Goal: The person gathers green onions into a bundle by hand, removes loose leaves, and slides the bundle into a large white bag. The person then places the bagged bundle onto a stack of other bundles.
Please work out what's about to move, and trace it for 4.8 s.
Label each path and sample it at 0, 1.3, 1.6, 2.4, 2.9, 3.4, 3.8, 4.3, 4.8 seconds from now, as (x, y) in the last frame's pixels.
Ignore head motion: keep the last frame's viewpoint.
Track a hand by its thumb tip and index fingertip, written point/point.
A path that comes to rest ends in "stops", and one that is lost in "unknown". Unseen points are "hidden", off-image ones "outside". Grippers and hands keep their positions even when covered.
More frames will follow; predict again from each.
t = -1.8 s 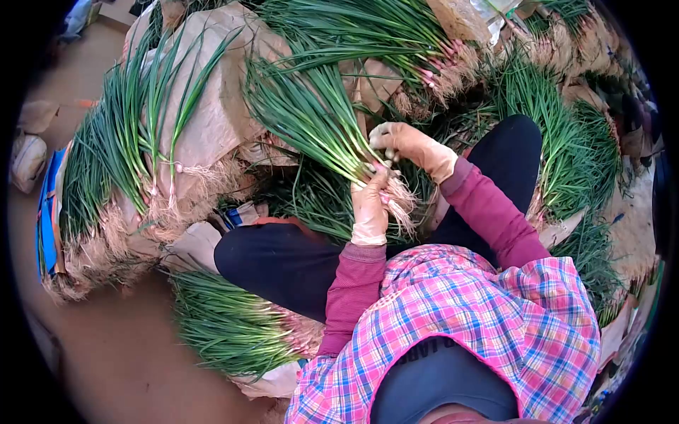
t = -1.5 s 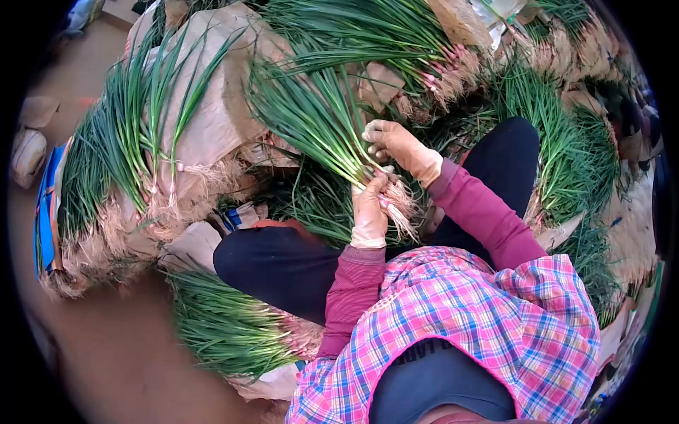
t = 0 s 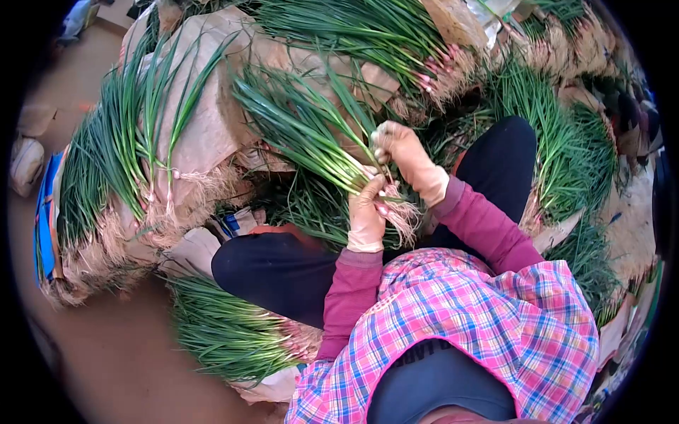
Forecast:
bundle of green onions: (320, 148) (322, 155) (319, 152) (317, 153) (311, 135) (323, 135) (325, 136) (316, 141) (316, 139)
single green onion: hidden hidden hidden (417, 104) (417, 153) (397, 85) (384, 111) (343, 114) hidden
left hand: (381, 176)/(375, 166) (378, 179)/(378, 167) (375, 182)/(377, 171) (370, 181)/(369, 170) (375, 189)/(357, 145) (395, 161)/(392, 150) (388, 163)/(386, 153) (365, 180)/(370, 153) (375, 175)/(374, 153)
right hand: (372, 131)/(377, 136) (368, 146)/(365, 151) (370, 153)/(369, 153) (434, 150)/(435, 131) (446, 190)/(442, 178) (406, 128)/(414, 129) (415, 105)/(410, 106) (378, 134)/(380, 129) (439, 57)/(443, 59)

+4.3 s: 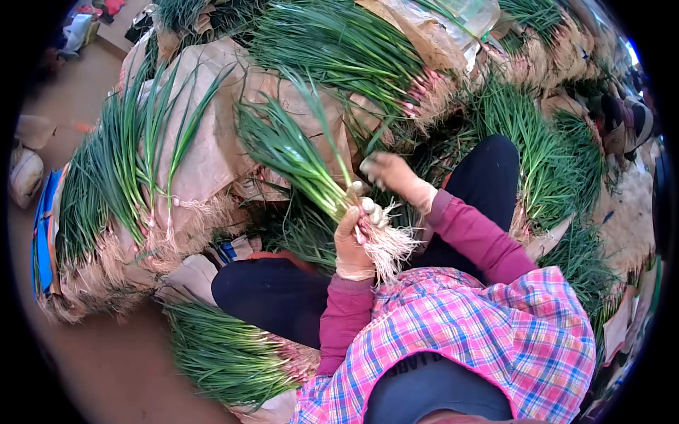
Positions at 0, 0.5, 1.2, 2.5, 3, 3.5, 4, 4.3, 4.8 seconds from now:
bundle of green onions: (308, 172) (308, 170) (315, 177) (322, 171) (318, 177) (312, 174) (314, 177) (309, 176) (309, 180)
single green onion: hidden hidden (367, 131) (348, 141) (341, 151) hidden hidden hidden hidden
single green onion: hidden hidden hidden hidden hidden (350, 143) (332, 149) hidden hidden
single green onion: hidden hidden hidden hidden hidden hidden hidden (357, 124) (332, 155)
left hand: (354, 207)/(358, 182) (363, 202)/(361, 181) (378, 201)/(376, 192) (388, 202)/(385, 194) (372, 206)/(374, 193) (374, 199)/(374, 188) (367, 207)/(366, 191) (368, 202)/(366, 187) (366, 208)/(361, 193)
right hand: (365, 163)/(368, 159) (420, 85)/(424, 88) (375, 163)/(368, 167) (374, 176)/(375, 175) (376, 165)/(374, 171) (375, 171)/(375, 171) (382, 146)/(384, 139) (387, 151)/(391, 144) (395, 110)/(398, 106)

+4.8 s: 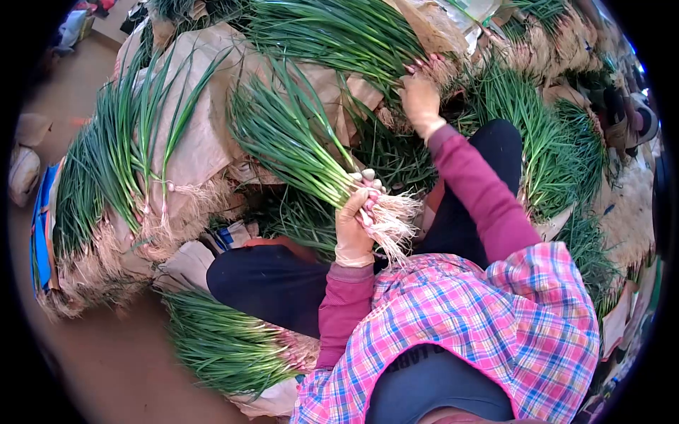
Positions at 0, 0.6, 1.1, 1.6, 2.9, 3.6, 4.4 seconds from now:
single green onion: hidden (384, 64) (531, 141) hidden hidden hidden hidden
single green onion: hidden (357, 86) (357, 86) (345, 96) hidden hidden hidden
left hand: (364, 188)/(359, 172) (362, 189)/(355, 164) (362, 184)/(356, 161) (367, 186)/(366, 172) (365, 185)/(364, 168) (343, 195)/(350, 166) (351, 192)/(352, 166)
right hand: (395, 90)/(398, 86) (422, 82)/(414, 81) (530, 164)/(534, 160) (369, 131)/(378, 137) (375, 169)/(375, 153) (383, 154)/(383, 154) (388, 108)/(395, 105)

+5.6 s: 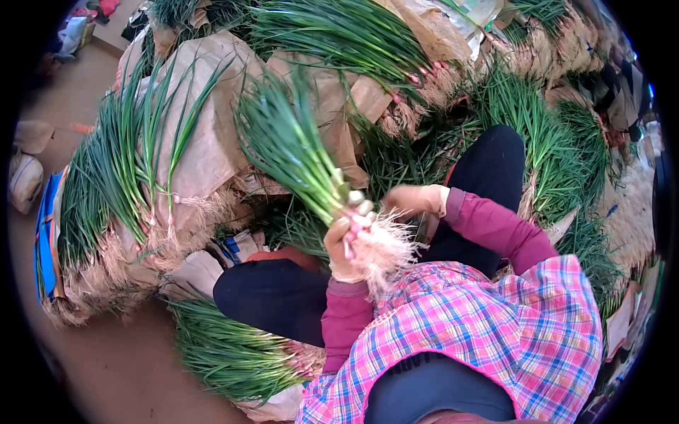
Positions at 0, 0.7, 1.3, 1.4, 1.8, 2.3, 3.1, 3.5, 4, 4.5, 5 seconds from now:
bundle of green onions: (302, 167) (323, 167) (311, 171) (306, 167) (306, 168) (309, 168) (319, 169) (318, 173) (317, 171) (307, 166) (283, 165)
single green onion: hidden (354, 135) (337, 131) (331, 125) (329, 126) (335, 123) hidden hidden hidden hidden hidden
small bunch of green onions: hidden hidden hidden hidden hidden hidden (348, 121) (348, 130) (349, 134) (340, 109) outside
left hand: (348, 217)/(345, 174) (379, 200)/(377, 180) (366, 206)/(364, 183) (362, 206)/(360, 183) (364, 209)/(358, 184) (371, 212)/(367, 186) (377, 199)/(370, 179) (378, 196)/(374, 180) (370, 202)/(363, 182) (374, 205)/(372, 184) (352, 219)/(340, 187)
right hand: (378, 186)/(380, 187) (378, 147)/(378, 149) (358, 151)/(354, 159) (350, 147)/(344, 152) (371, 164)/(376, 158) (393, 129)/(393, 126) (373, 160)/(372, 160) (374, 162)/(376, 160) (388, 144)/(386, 148) (371, 153)/(367, 151) outside

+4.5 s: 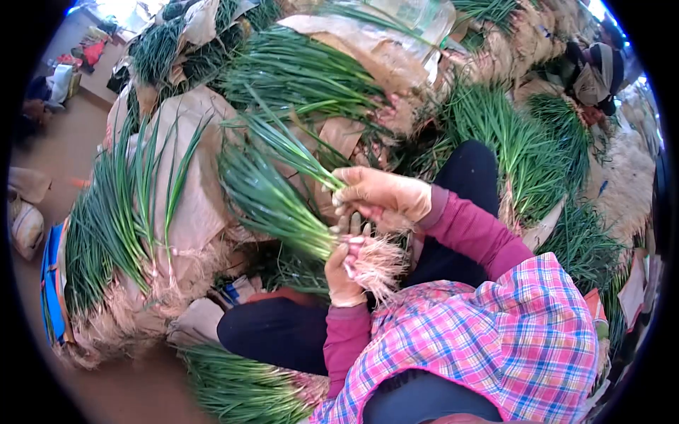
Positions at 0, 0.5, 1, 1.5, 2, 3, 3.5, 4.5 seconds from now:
bundle of green onions: (284, 214) (262, 216) (281, 211) (281, 209) (283, 208) (278, 206) (289, 215) (273, 222)
small bunch of green onions: (302, 161) outside (400, 20) (400, 20) (400, 20) hidden hidden hidden
single green onion: hidden hidden hidden hidden hidden (331, 116) (304, 171) (285, 201)
large handful of green onions: hidden hidden hidden (322, 51) (307, 79) (325, 70) stops
brown paper wrapping sheet: (382, 55) (382, 55) (368, 39) (373, 13) (384, 48) stops
left hand: (348, 241)/(345, 222) (328, 256)/(314, 230) (343, 235)/(336, 221) (343, 237)/(337, 222) (344, 232)/(338, 217) (335, 233)/(327, 215) (349, 236)/(348, 221) (324, 249)/(318, 227)
right hand: (337, 195)/(333, 194) (412, 11)/outside (376, 73)/(385, 48) (379, 46)/(388, 32) (362, 114)/(365, 76) (368, 124)/(372, 117) (335, 203)/(336, 202) (348, 137)/(351, 141)

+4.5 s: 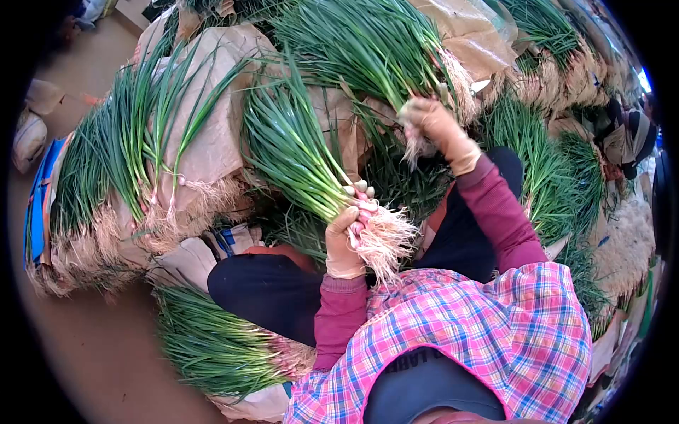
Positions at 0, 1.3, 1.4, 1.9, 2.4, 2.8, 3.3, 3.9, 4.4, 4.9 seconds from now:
bundle of green onions: (308, 170) (316, 168) (314, 167) (312, 169) (322, 170) (320, 170) (311, 167) (318, 169) (308, 167) (304, 165)
single green onion: hidden hidden hidden (378, 83) (364, 126) (351, 141) hidden hidden hidden hidden
single green onion: hidden hidden hidden hidden (369, 102) (369, 102) (359, 113) (355, 129) (339, 125) (329, 124)
left hand: (355, 210)/(354, 187) (366, 206)/(367, 190) (366, 208)/(366, 191) (354, 204)/(357, 182) (376, 201)/(383, 193) (368, 207)/(372, 192) (365, 201)/(362, 179) (367, 206)/(371, 185) (341, 205)/(354, 183) (344, 205)/(351, 179)
right hand: (402, 108)/(403, 112) (441, 131)/(447, 123) (404, 115)/(413, 111) (399, 107)/(403, 107) (372, 155)/(372, 153) (383, 157)/(379, 160) (371, 150)/(371, 152) (375, 147)/(369, 141) (349, 150)/(340, 147) (385, 170)/(388, 161)

